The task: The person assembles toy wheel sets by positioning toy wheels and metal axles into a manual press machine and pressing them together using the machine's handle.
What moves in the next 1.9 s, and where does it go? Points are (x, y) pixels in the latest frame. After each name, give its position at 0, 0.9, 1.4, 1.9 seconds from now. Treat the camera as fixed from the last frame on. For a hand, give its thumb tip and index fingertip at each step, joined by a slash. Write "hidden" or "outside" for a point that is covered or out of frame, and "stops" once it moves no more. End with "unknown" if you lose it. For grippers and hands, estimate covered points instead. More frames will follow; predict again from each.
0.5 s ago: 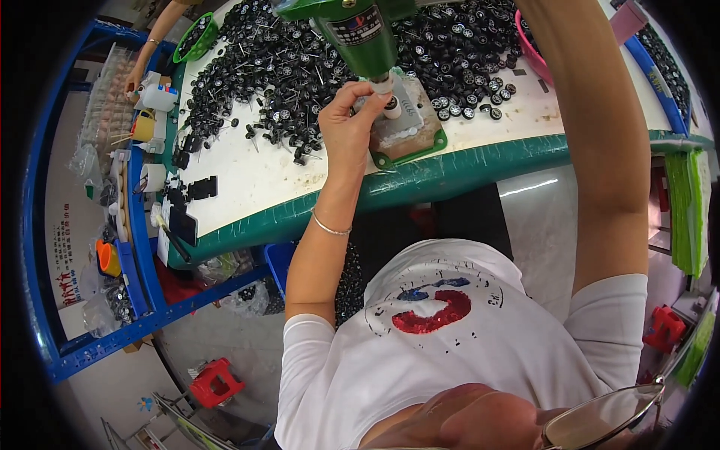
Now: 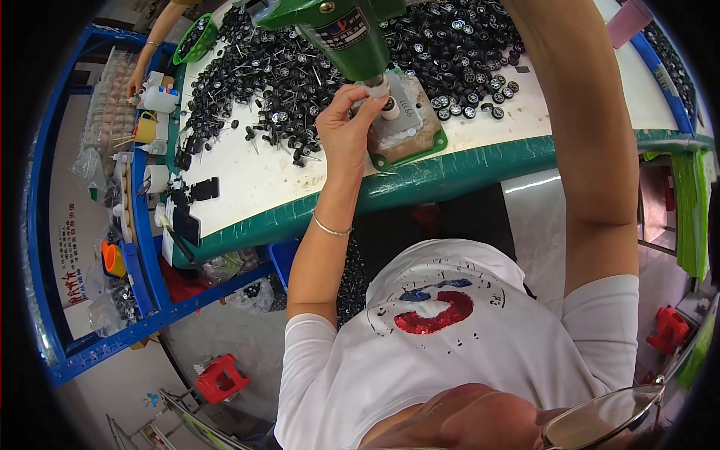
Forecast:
left hand: (386, 100)/(380, 91) (387, 103)/(384, 94) (385, 100)/(384, 92) (372, 106)/(372, 94)

